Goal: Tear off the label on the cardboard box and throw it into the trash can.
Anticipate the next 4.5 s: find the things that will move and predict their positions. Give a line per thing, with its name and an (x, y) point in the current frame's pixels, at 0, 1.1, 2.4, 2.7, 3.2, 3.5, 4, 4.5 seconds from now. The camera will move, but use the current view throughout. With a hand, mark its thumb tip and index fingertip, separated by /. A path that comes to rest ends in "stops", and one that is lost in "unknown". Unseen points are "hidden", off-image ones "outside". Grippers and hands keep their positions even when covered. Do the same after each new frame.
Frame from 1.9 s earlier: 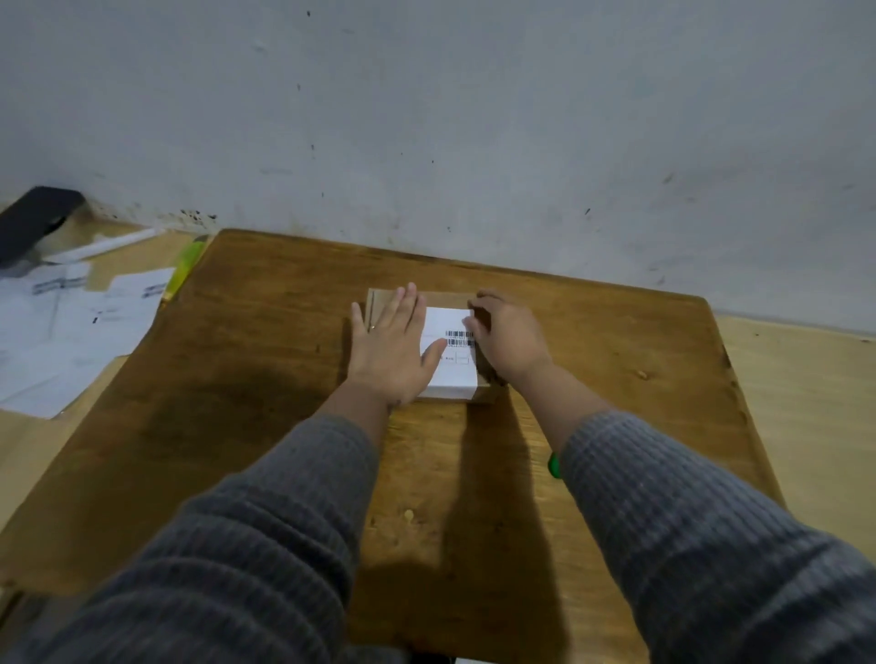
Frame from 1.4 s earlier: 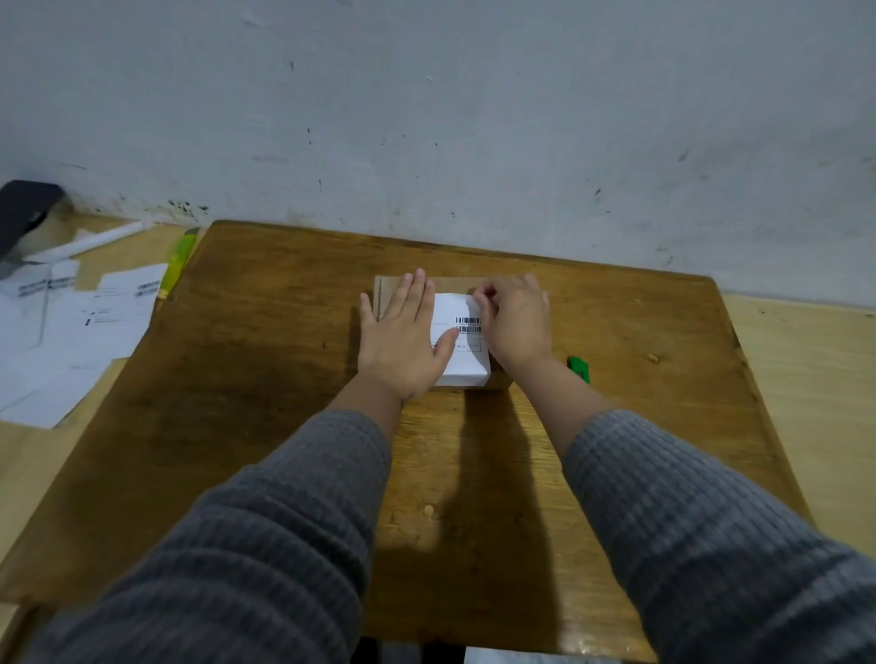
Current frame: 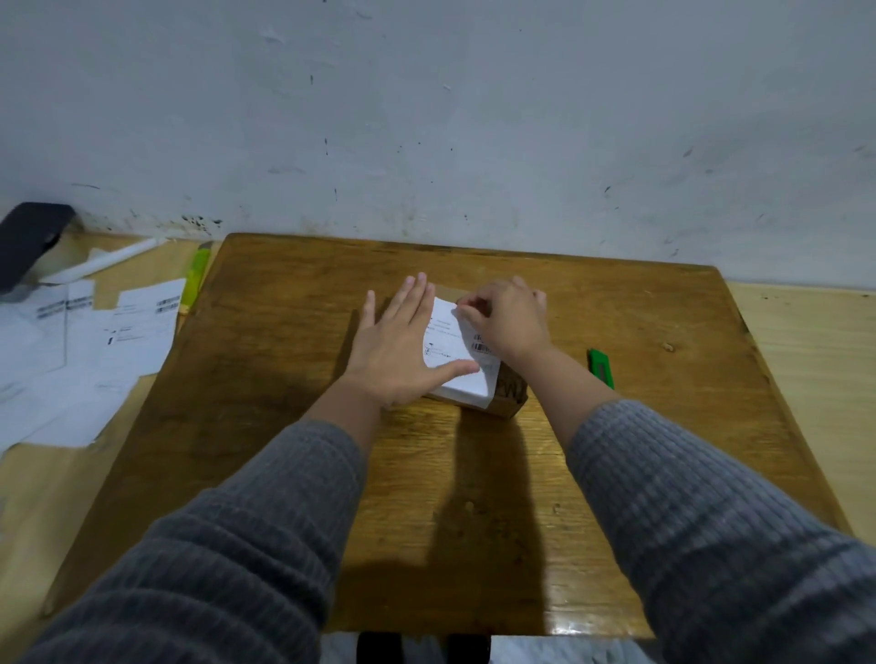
white shipping label: (457, 350) (466, 352) (496, 362) (505, 379) (510, 417) (599, 477) outside outside
brown cardboard box: (445, 349) (464, 339) (477, 305) stops
left hand: (476, 359)/(427, 277) (471, 384)/(423, 292) (454, 342)/(454, 300) (481, 346)/(487, 306) (512, 376)/(511, 380) (638, 438)/(627, 436) outside outside
right hand: (460, 301)/(459, 303) (446, 324)/(465, 309) (510, 329)/(513, 324) (516, 352)/(527, 353) (525, 385)/(527, 388) (631, 440)/(637, 445) outside outside

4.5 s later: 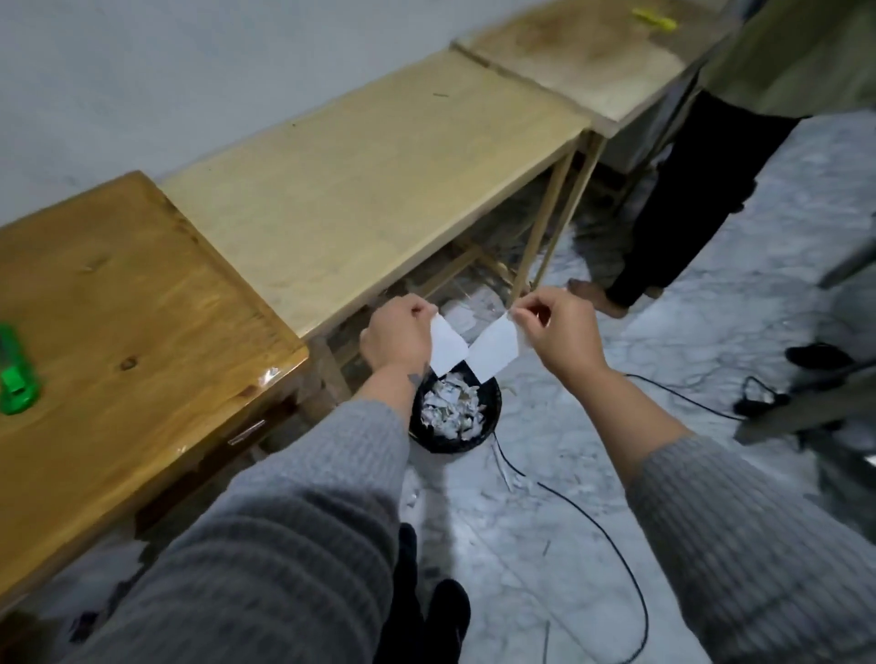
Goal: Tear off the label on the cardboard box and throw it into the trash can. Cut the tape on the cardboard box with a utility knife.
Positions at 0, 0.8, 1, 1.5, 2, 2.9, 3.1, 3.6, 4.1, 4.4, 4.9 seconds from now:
white shipping label: (472, 348) (513, 279) (517, 271) (518, 285) (486, 297) (460, 377) (458, 377) hidden hidden hidden hidden
green utility knife: (11, 370) (11, 370) (11, 370) (11, 370) (11, 370) (11, 370) (11, 370) (11, 370) (11, 370) (11, 370) (30, 356)
left hand: (420, 301)/(429, 313) (505, 244)/(500, 270) (511, 256)/(504, 260) (497, 262)/(507, 269) (458, 299)/(468, 315) (442, 369)/(444, 369) (442, 378)/(443, 377) (388, 336)/(400, 332) (55, 419)/(74, 400) outside outside
right hand: (518, 309)/(517, 315) (523, 253)/(523, 255) (519, 240)/(518, 241) (513, 261)/(515, 265) (504, 275)/(507, 282) (468, 365)/(463, 368) (473, 370)/(467, 374) (420, 313)/(414, 324) (146, 355)/(137, 364) (6, 373)/(4, 378) outside

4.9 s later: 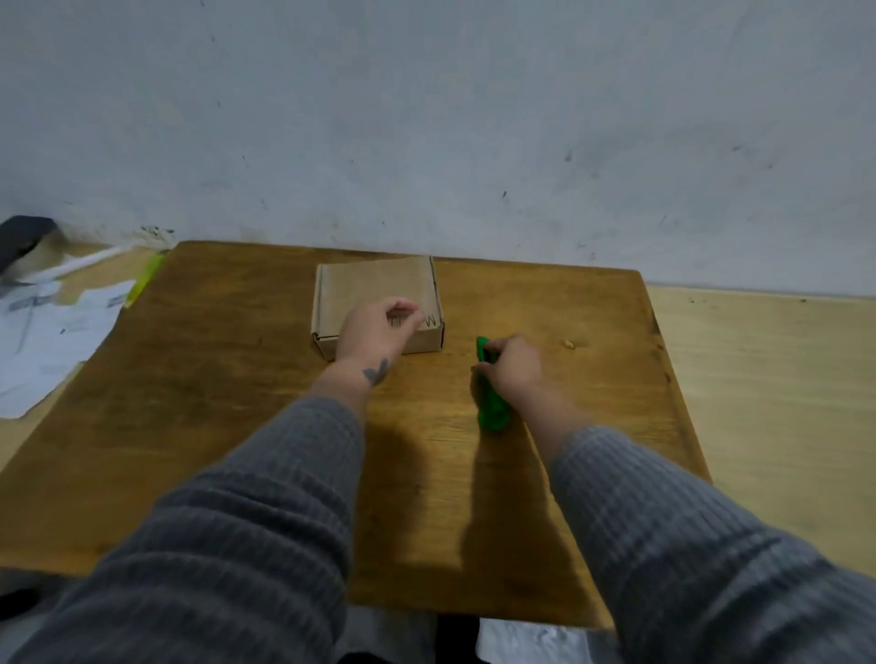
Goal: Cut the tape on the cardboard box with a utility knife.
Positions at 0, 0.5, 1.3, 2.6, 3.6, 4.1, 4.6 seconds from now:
brown cardboard box: (378, 305) (380, 302) (354, 314) stops
green utility knife: (490, 385) (486, 337) (430, 298) (414, 289) (406, 291) (411, 322) (411, 347)
left hand: (422, 310)/(417, 302) (411, 295)/(396, 261) (384, 313)/(376, 271) stops
right hand: (477, 363)/(486, 347) (471, 318)/(482, 297) (425, 306)/(438, 278) (410, 297)/(420, 278) (399, 300)/(408, 281) (402, 332)/(408, 311) (403, 356)/(411, 325)

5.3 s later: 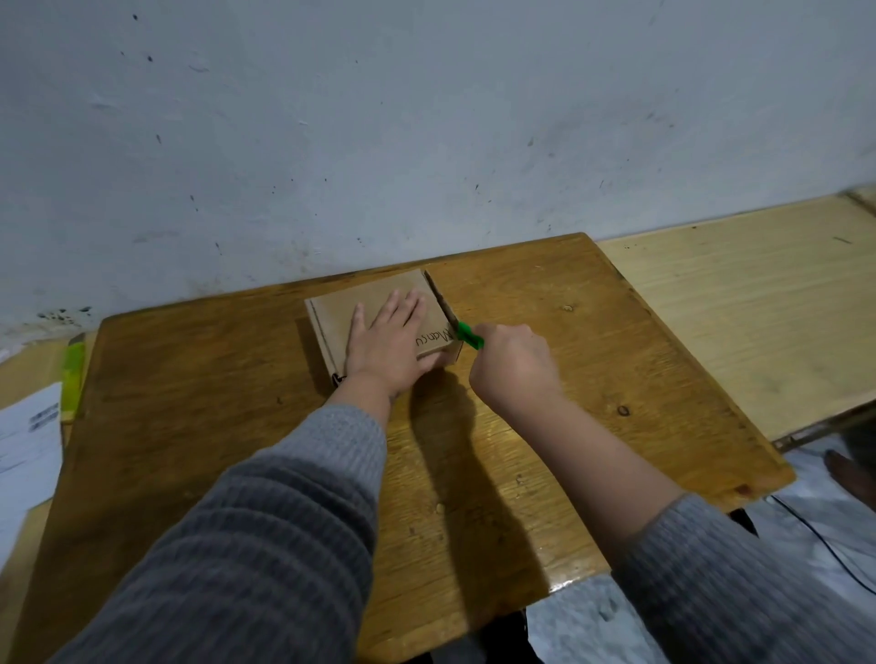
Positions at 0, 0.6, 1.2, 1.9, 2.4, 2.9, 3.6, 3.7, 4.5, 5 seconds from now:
brown cardboard box: (385, 327) (387, 319) (386, 313) (363, 343) (337, 391) (337, 393) (345, 389) (346, 389) (338, 367) (333, 366)
green utility knife: (472, 338) (493, 305) (413, 240) (422, 305) (401, 339) (359, 320) (406, 336) (413, 336) (450, 345) (503, 324)
left hand: (447, 349)/(422, 291) (445, 348)/(429, 288) (423, 306)/(402, 272) (355, 330)/(288, 317) (389, 376)/(301, 334) (412, 387)/(316, 332) (408, 388)/(316, 333) (406, 388)/(317, 333) (403, 356)/(367, 315) (401, 351)/(358, 316)
right hand: (480, 352)/(473, 331) (505, 302)/(501, 286) (417, 254)/(406, 237) (427, 321)/(421, 296) (414, 345)/(400, 312) (389, 334)/(357, 290) (430, 335)/(404, 308) (436, 335)/(411, 307) (468, 349)/(445, 312) (504, 327)/(501, 306)

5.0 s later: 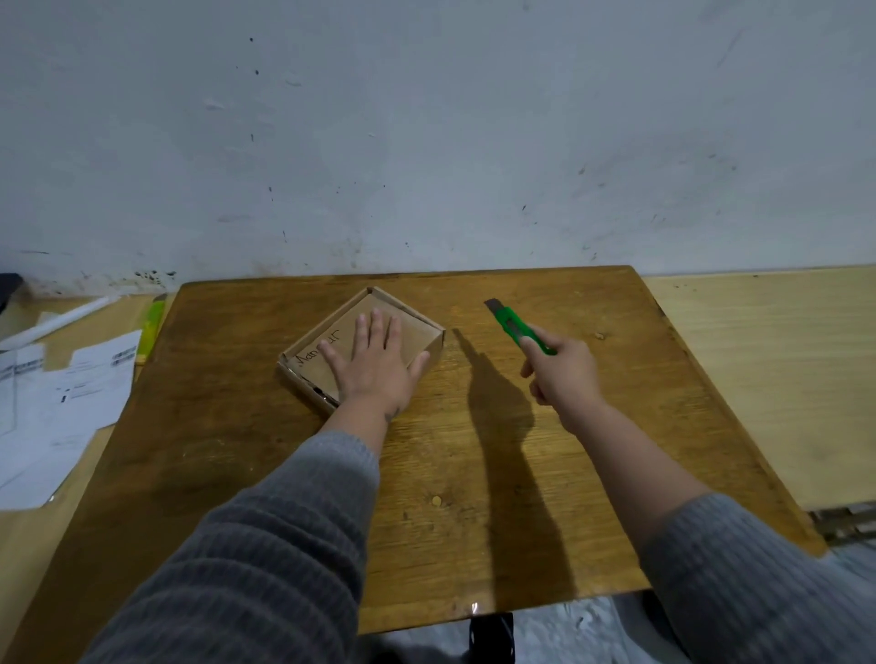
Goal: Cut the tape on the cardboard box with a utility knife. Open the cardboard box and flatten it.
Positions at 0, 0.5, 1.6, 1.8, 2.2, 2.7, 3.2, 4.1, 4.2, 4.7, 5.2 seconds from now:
brown cardboard box: (363, 350) (388, 329) (403, 341) (405, 344) (410, 347) (408, 348) (395, 339) (400, 330) (400, 331) (393, 326) (393, 324)
green utility knife: (521, 333) (544, 330) (554, 336) stops
left hand: (425, 347)/(393, 310) (450, 316)/(411, 287) (368, 351)/(352, 324) (382, 364)/(365, 324) (386, 370)/(374, 333) (382, 372)/(381, 338) (411, 377)/(408, 338) (420, 376)/(419, 331) (420, 375)/(419, 330) (425, 377)/(414, 329) (414, 349)/(411, 322)
right hand: (525, 337)/(526, 319) (551, 341)/(553, 310) (432, 346)/(435, 318) (434, 355)/(452, 327) (433, 383)/(467, 339) (434, 370)/(432, 353) (432, 367)/(429, 348) (430, 365)/(433, 363) (432, 366)/(433, 364) (449, 356)/(447, 350) (451, 330)/(439, 316)

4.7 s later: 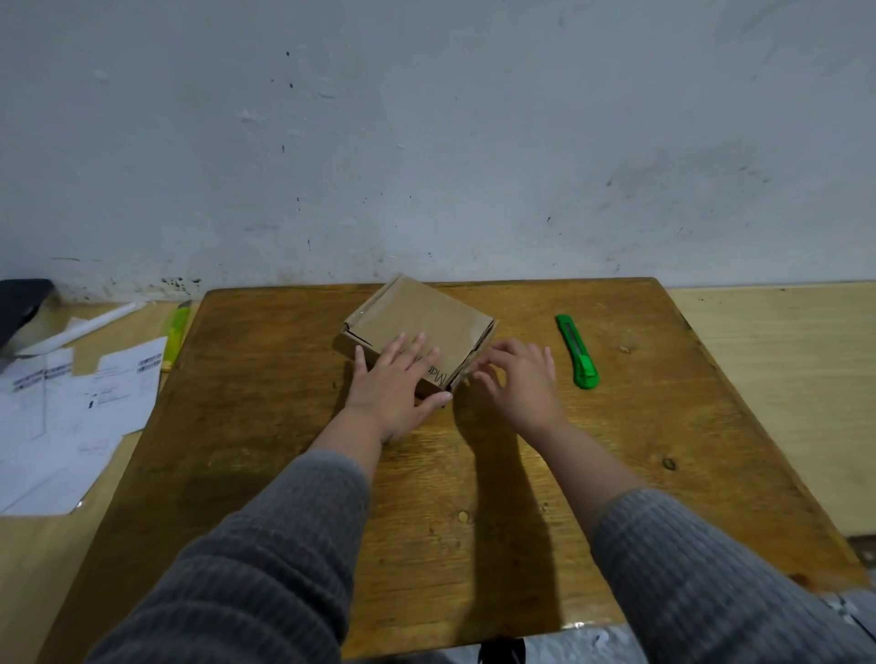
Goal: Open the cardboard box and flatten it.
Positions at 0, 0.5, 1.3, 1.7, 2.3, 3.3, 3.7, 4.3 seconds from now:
brown cardboard box: (418, 338) (418, 337) (419, 354) (412, 358) (451, 358) (455, 367) (442, 376) (440, 397)
left hand: (450, 390)/(438, 342) (440, 362)/(436, 334) (398, 372)/(365, 328) (398, 366)/(381, 327) (517, 378)/(487, 356) (523, 393)/(481, 359) (454, 409)/(423, 370) (456, 453)/(413, 388)
right hand: (475, 369)/(473, 363) (477, 343)/(464, 329) (421, 359)/(455, 332) (449, 333)/(424, 301) (563, 382)/(554, 333) (525, 401)/(530, 353) (485, 405)/(482, 367) (434, 349)/(412, 323)

